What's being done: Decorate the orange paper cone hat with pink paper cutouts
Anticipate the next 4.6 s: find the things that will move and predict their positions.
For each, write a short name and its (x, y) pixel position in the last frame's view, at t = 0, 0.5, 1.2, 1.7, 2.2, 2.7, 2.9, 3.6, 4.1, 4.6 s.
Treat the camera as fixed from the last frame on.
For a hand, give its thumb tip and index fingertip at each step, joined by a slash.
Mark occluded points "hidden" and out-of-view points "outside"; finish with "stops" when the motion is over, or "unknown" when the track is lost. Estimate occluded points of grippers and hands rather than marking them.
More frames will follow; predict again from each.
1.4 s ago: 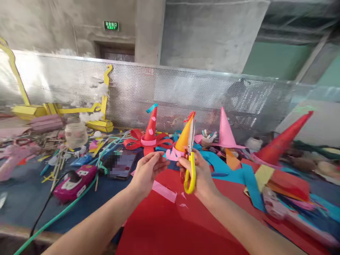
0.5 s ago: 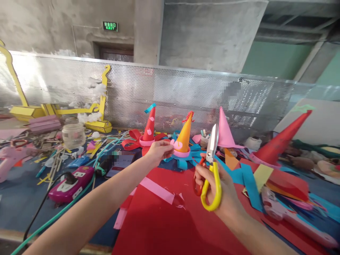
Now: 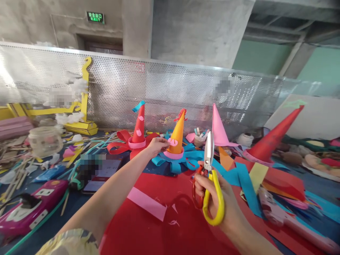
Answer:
scissors with yellow and red handles: (208, 176) (206, 175) (205, 176) (205, 176) (203, 177) (204, 178) (204, 178) (191, 164) (189, 161) (189, 160)
left hand: (169, 140)/(170, 141) (169, 139)/(169, 141) (174, 140)/(169, 140) (178, 139)/(170, 137) (178, 138)/(171, 136) (177, 138)/(171, 131) (177, 138)/(171, 133) (177, 138)/(174, 136) (175, 140)/(173, 135) (179, 137)/(173, 135)
right hand: (196, 173)/(200, 164) (193, 173)/(196, 164) (192, 174)/(195, 164) (192, 174)/(195, 164) (192, 175)/(194, 170) (192, 178)/(192, 170) (191, 178)/(194, 169) (185, 164)/(191, 167) (184, 162)/(188, 164) (184, 161)/(188, 165)

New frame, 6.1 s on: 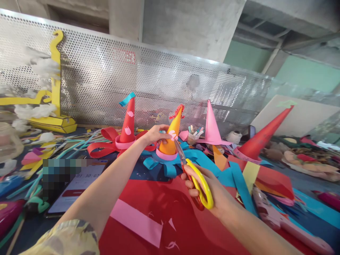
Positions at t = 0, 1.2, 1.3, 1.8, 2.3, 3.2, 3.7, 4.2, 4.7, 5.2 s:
scissors with yellow and red handles: (188, 167) (187, 194) (190, 190) (190, 190) (198, 213) (201, 227) stops
small pink paper cutout: (173, 135) (173, 135) (173, 134) (172, 135) (172, 135) (161, 141) (176, 153) (194, 138) (215, 130) (218, 125)
orange cone hat with pink band and blue loops: (169, 140) (169, 140) (169, 140) (169, 140) (169, 140) (169, 140) (169, 140) (171, 140) (176, 133) (178, 139)
left hand: (174, 138)/(173, 132) (174, 137)/(174, 130) (174, 137)/(173, 130) (173, 137)/(172, 129) (173, 137)/(169, 129) (162, 145)/(156, 142) (179, 156)/(170, 152) (182, 135)/(172, 128) (180, 124)/(177, 119) (173, 130)/(177, 121)
right hand: (185, 168)/(187, 171) (181, 202)/(181, 196) (184, 198)/(186, 196) (184, 198)/(186, 197) (198, 224)/(190, 201) (222, 242)/(221, 245) (178, 155)/(181, 159) (198, 140)/(195, 141) (216, 134)/(217, 137) (220, 130)/(220, 133)

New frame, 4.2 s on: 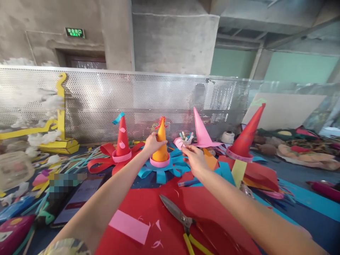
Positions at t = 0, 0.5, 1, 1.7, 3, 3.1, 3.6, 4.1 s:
small pink paper cutout: (179, 144) (191, 135) (186, 131) (198, 119) (192, 147) (189, 149) (203, 141) hidden
orange cone hat with pink band and blue loops: (160, 148) (161, 141) (161, 146) (167, 150) (151, 175) (154, 172) (166, 164) (171, 160)
left hand: (168, 142)/(160, 137) (162, 134)/(160, 129) (154, 140)/(157, 132) (162, 137)/(167, 127) (130, 145)/(155, 132) (135, 147)/(159, 134) (171, 144)/(171, 132) (190, 139)/(174, 129)
right hand: (182, 145)/(181, 146) (192, 138)/(194, 140) (188, 135)/(190, 138) (198, 127)/(202, 129) (201, 155)/(202, 156) (196, 156)/(198, 156) (210, 150)/(211, 150) (190, 148)/(198, 153)

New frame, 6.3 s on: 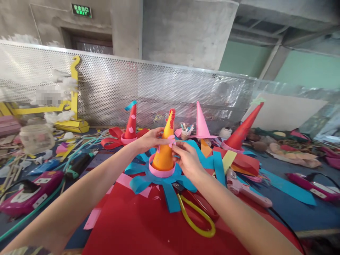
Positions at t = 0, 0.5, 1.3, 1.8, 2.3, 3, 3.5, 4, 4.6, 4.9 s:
small pink paper cutout: (172, 141) (172, 145) (171, 146) (169, 150) (168, 150) (169, 150) (168, 150) (169, 152) (165, 155) (166, 156)
orange cone hat with pink band and blue loops: (164, 153) (165, 153) (168, 152) (166, 156) (164, 155) (165, 156) (164, 156) (164, 157) (162, 159) (162, 160)
left hand: (173, 142)/(172, 134) (173, 144)/(170, 134) (175, 143)/(173, 132) (173, 149)/(172, 139) (170, 148)/(167, 140) (172, 148)/(168, 141) (170, 148)/(168, 141) (170, 151)/(168, 139) (166, 154)/(167, 142) (166, 154)/(167, 142)
right hand: (171, 145)/(174, 145) (171, 149)/(175, 150) (173, 152)/(175, 150) (170, 151)/(169, 155) (170, 154)/(171, 150) (168, 153)/(170, 150) (166, 153)/(169, 149) (173, 159)/(174, 154) (256, 198)/(246, 188) (246, 193)/(239, 189)

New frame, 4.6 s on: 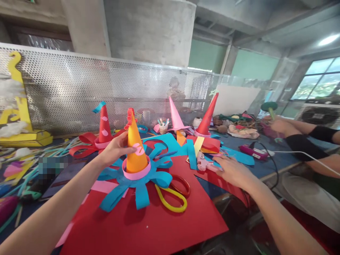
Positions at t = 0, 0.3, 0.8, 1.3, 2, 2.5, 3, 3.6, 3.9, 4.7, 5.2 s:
small pink paper cutout: (139, 149) (139, 150) (138, 149) (139, 149) (139, 149) (138, 148) (138, 148) (139, 148) (138, 149) (143, 148) (140, 159)
pink hot glue gun: (207, 165) (205, 163) (193, 142) (165, 135) (163, 132) (161, 140) (185, 155) (201, 165) (199, 169) stops
left hand: (138, 148)/(139, 137) (139, 149)/(139, 138) (138, 148)/(139, 137) (138, 148)/(140, 138) (138, 149)/(139, 136) (138, 149)/(139, 138) (138, 147)/(138, 133) (137, 148)/(138, 133) (137, 148)/(138, 134) (131, 145)/(128, 132) (139, 161)/(141, 158)
right hand: (217, 169)/(211, 163) (211, 167)/(207, 165) (197, 147)/(194, 148) (171, 147)/(169, 143) (171, 150)/(170, 145) (166, 154)/(177, 160) unknown

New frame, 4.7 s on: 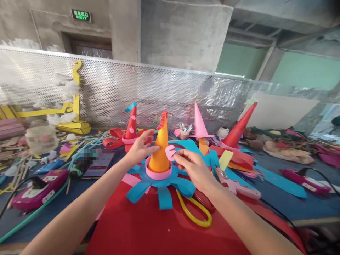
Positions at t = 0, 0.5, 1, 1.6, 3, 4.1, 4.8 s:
scissors with yellow and red handles: (184, 197) (184, 197) (184, 197) (184, 197) (220, 218) (184, 154) (188, 158)
small pink paper cutout: (171, 152) (170, 162) (149, 143) (154, 149) (168, 144) (165, 160) (167, 162)
orange cone hat with pink band and blue loops: (160, 155) (160, 155) (159, 155) (162, 147) stops
left hand: (159, 146)/(156, 134) (169, 164)/(170, 162) (152, 144)/(147, 144) (156, 152)/(154, 149) (170, 146)/(169, 146) (159, 154)/(161, 155) (162, 160)/(163, 157)
right hand: (173, 155)/(174, 160) (173, 162)/(177, 169) (157, 157)/(163, 142) (159, 151)/(159, 138) (240, 232)/(226, 202) (171, 161)/(175, 149) (173, 162)/(179, 152)

